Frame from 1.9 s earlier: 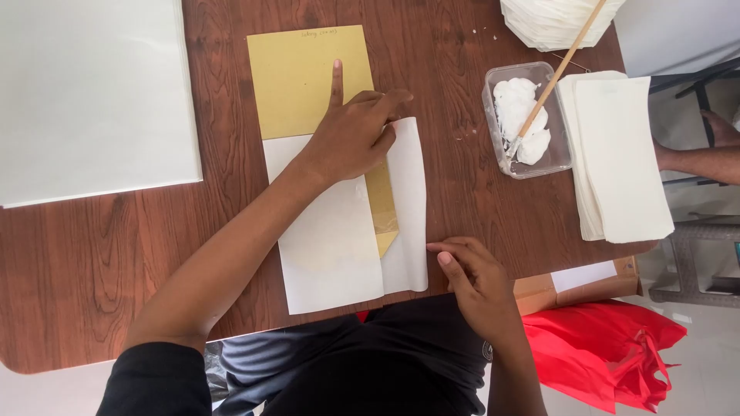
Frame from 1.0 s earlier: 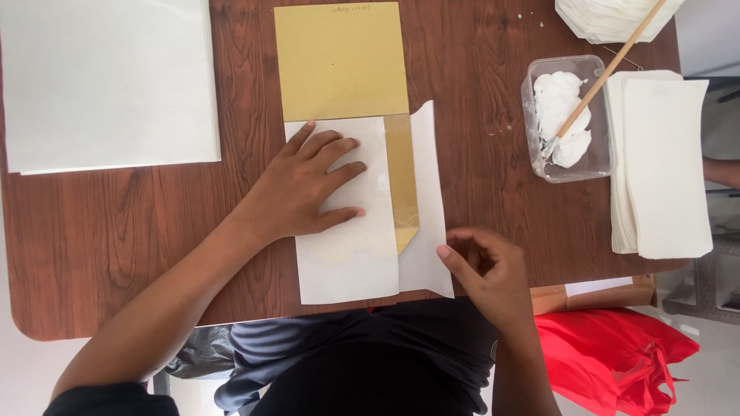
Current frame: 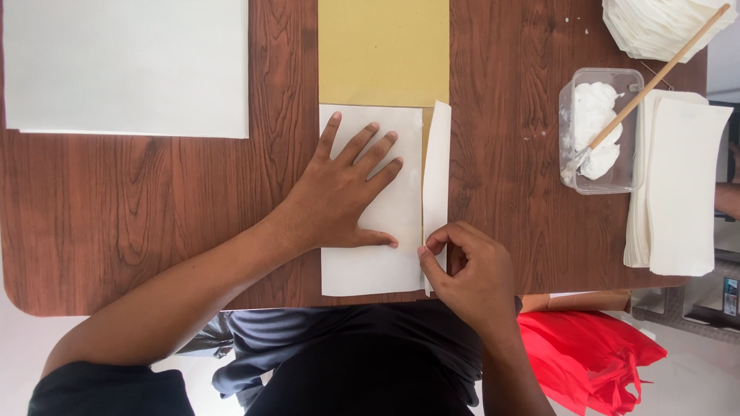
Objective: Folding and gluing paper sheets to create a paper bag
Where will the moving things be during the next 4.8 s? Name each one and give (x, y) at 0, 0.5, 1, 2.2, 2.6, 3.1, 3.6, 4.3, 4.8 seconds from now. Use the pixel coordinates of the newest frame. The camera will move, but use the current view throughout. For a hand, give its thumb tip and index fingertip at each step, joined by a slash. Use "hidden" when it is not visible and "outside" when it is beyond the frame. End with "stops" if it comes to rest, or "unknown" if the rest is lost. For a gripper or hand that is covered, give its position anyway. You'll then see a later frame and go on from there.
left hand: (398, 246)/(399, 167) (400, 246)/(398, 166) (399, 245)/(400, 167) (398, 246)/(400, 167) (398, 245)/(400, 167) (397, 246)/(399, 168) (397, 244)/(399, 167) (397, 252)/(413, 170) (398, 246)/(419, 173)
right hand: (428, 250)/(429, 253) (417, 246)/(420, 249) (417, 245)/(420, 248) (413, 245)/(416, 248) (411, 245)/(414, 250) (409, 245)/(413, 249) (429, 252)/(418, 256) (415, 273)/(419, 242) (430, 175)/(428, 132)

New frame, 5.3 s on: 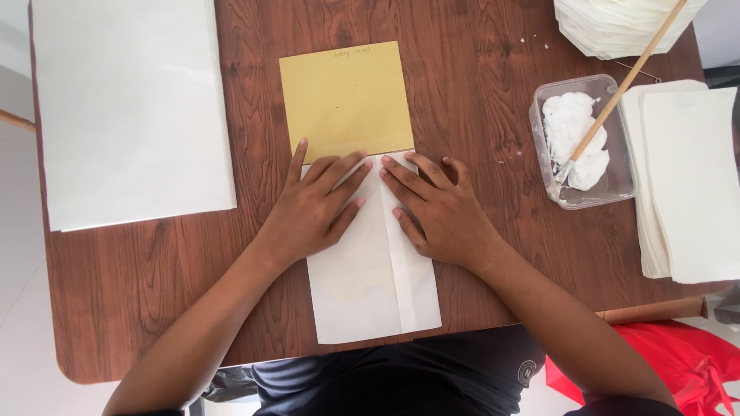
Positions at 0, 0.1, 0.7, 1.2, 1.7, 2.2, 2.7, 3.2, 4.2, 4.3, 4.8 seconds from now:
left hand: (360, 201)/(371, 168) (359, 195)/(371, 165) (371, 198)/(373, 164) (393, 216)/(370, 163) (393, 216)/(370, 163) (394, 215)/(371, 163) (396, 216)/(373, 163) (395, 215)/(373, 163) (374, 198)/(374, 162) (368, 194)/(374, 162) (356, 192)/(369, 161)
right hand: (397, 209)/(381, 177) (397, 210)/(380, 177) (397, 218)/(382, 187) (393, 322)/(389, 268) (391, 380)/(386, 335) (405, 340)/(403, 311) (413, 335)/(410, 302) (410, 356)/(400, 328) (410, 239)/(398, 254) (394, 201)/(383, 188) (375, 349)/(383, 277)

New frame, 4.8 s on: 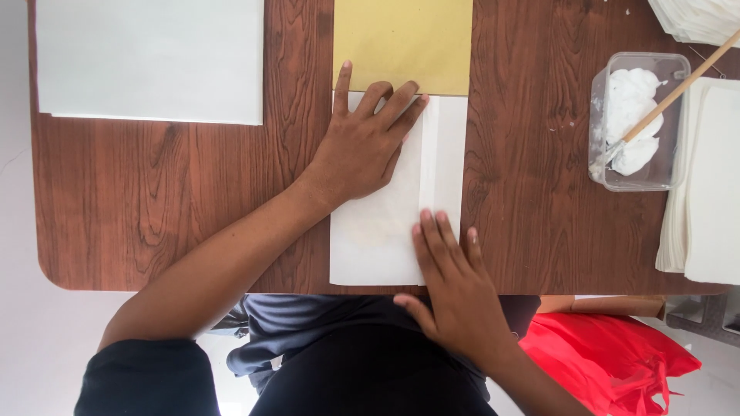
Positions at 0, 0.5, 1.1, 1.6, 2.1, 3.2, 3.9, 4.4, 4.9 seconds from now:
left hand: (398, 132)/(421, 99) (400, 131)/(422, 101) (396, 279)/(417, 211) (380, 280)/(391, 258) (363, 255)/(394, 232) (373, 207)/(392, 191) (369, 196)/(382, 176) (373, 191)/(377, 172) (382, 181)/(381, 172)
right hand: (393, 297)/(414, 226) (404, 314)/(412, 281) (431, 286)/(443, 265) (435, 291)/(439, 268) (436, 255)/(431, 236) (440, 225)/(441, 175) (427, 166)/(406, 138) (411, 175)/(409, 124) (414, 184)/(411, 126)

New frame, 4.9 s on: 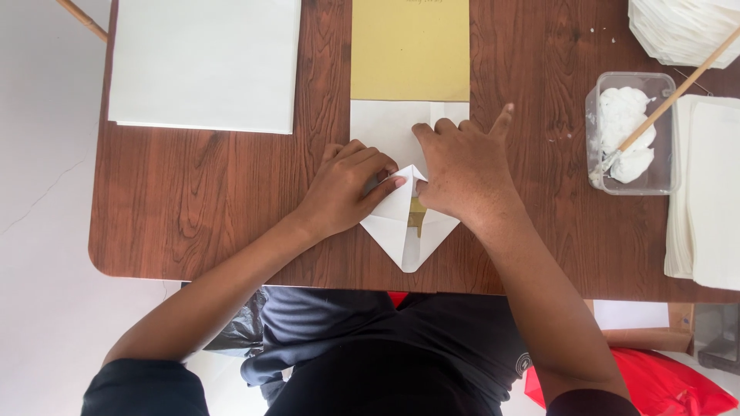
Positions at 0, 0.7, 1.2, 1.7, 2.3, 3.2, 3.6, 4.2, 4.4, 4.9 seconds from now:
left hand: (396, 180)/(396, 173) (398, 167)/(393, 178) (397, 166)/(398, 172) (397, 166)/(399, 170) (398, 166)/(409, 156) (413, 160)/(423, 148) (426, 159)/(426, 156) (412, 158)/(420, 154) (415, 154)/(421, 153) (402, 171)/(404, 164)
right hand: (425, 185)/(422, 134) (433, 186)/(426, 165) (432, 186)/(426, 175) (424, 179)/(421, 176) (435, 176)/(435, 171) (442, 181)/(441, 165) (443, 181)/(442, 163) (442, 182)/(443, 164) (444, 179)/(444, 167) (440, 184)/(431, 187)

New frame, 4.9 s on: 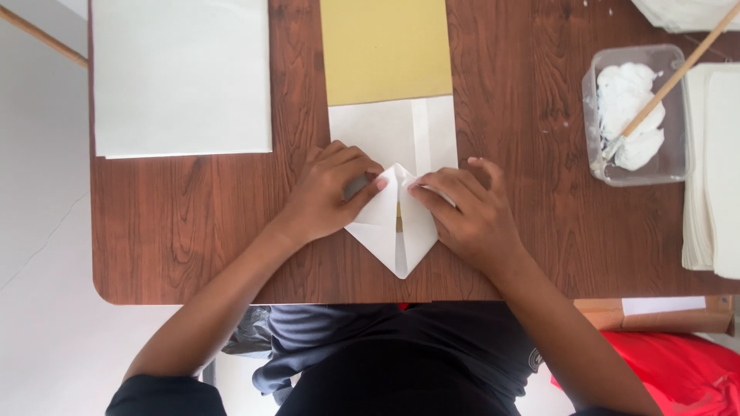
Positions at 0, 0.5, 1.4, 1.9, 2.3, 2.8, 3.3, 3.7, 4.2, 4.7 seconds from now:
left hand: (382, 183)/(385, 174) (375, 169)/(381, 164) (381, 194)/(387, 158) (377, 193)/(395, 162) (397, 200)/(401, 150) (395, 199)/(400, 149) (397, 201)/(403, 149) (404, 179)/(396, 152) stops
right hand: (423, 192)/(414, 196) (426, 196)/(406, 187) (395, 264)/(400, 207) (385, 264)/(395, 202) (386, 261)/(393, 201) (390, 253)/(392, 194) (413, 206)/(397, 183) (444, 176)/(418, 154) (424, 219)/(423, 180) (433, 208)/(436, 177)

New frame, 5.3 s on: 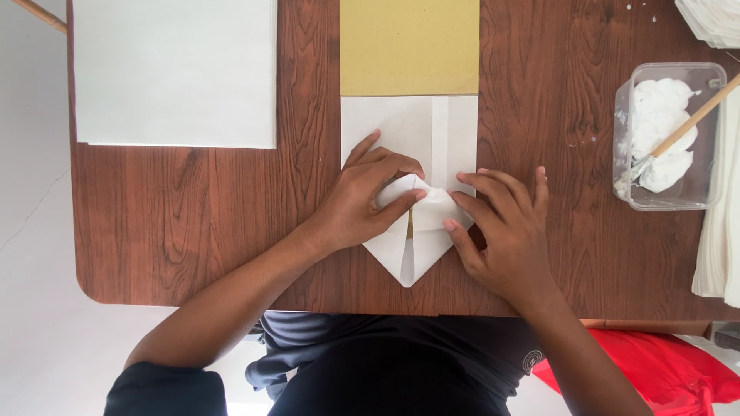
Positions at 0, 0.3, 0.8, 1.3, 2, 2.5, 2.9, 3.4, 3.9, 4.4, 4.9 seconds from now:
white paper sheet (bag blank): (408, 186) (408, 187) (409, 187) (410, 188) (409, 189) (409, 193) (409, 198) (408, 196) (408, 200) (405, 202) (406, 211)
left hand: (420, 194)/(426, 174) (421, 196)/(427, 182) (422, 199)/(428, 182) (423, 202)/(427, 184) (427, 207)/(433, 191) (426, 200)/(435, 191) (412, 312)/(420, 286) (399, 291)/(404, 283) (401, 285)/(416, 241) (405, 294)/(412, 234) (409, 223)/(434, 213)
right hand: (445, 218)/(452, 197) (440, 206)/(444, 201) (445, 201)/(446, 215) (439, 201)/(438, 202) (438, 202)/(436, 200) (439, 213)/(440, 211) (464, 254)/(459, 255) (443, 288)/(444, 285) (446, 294)/(443, 280) (419, 331)/(420, 271) (718, 190)/(701, 207)

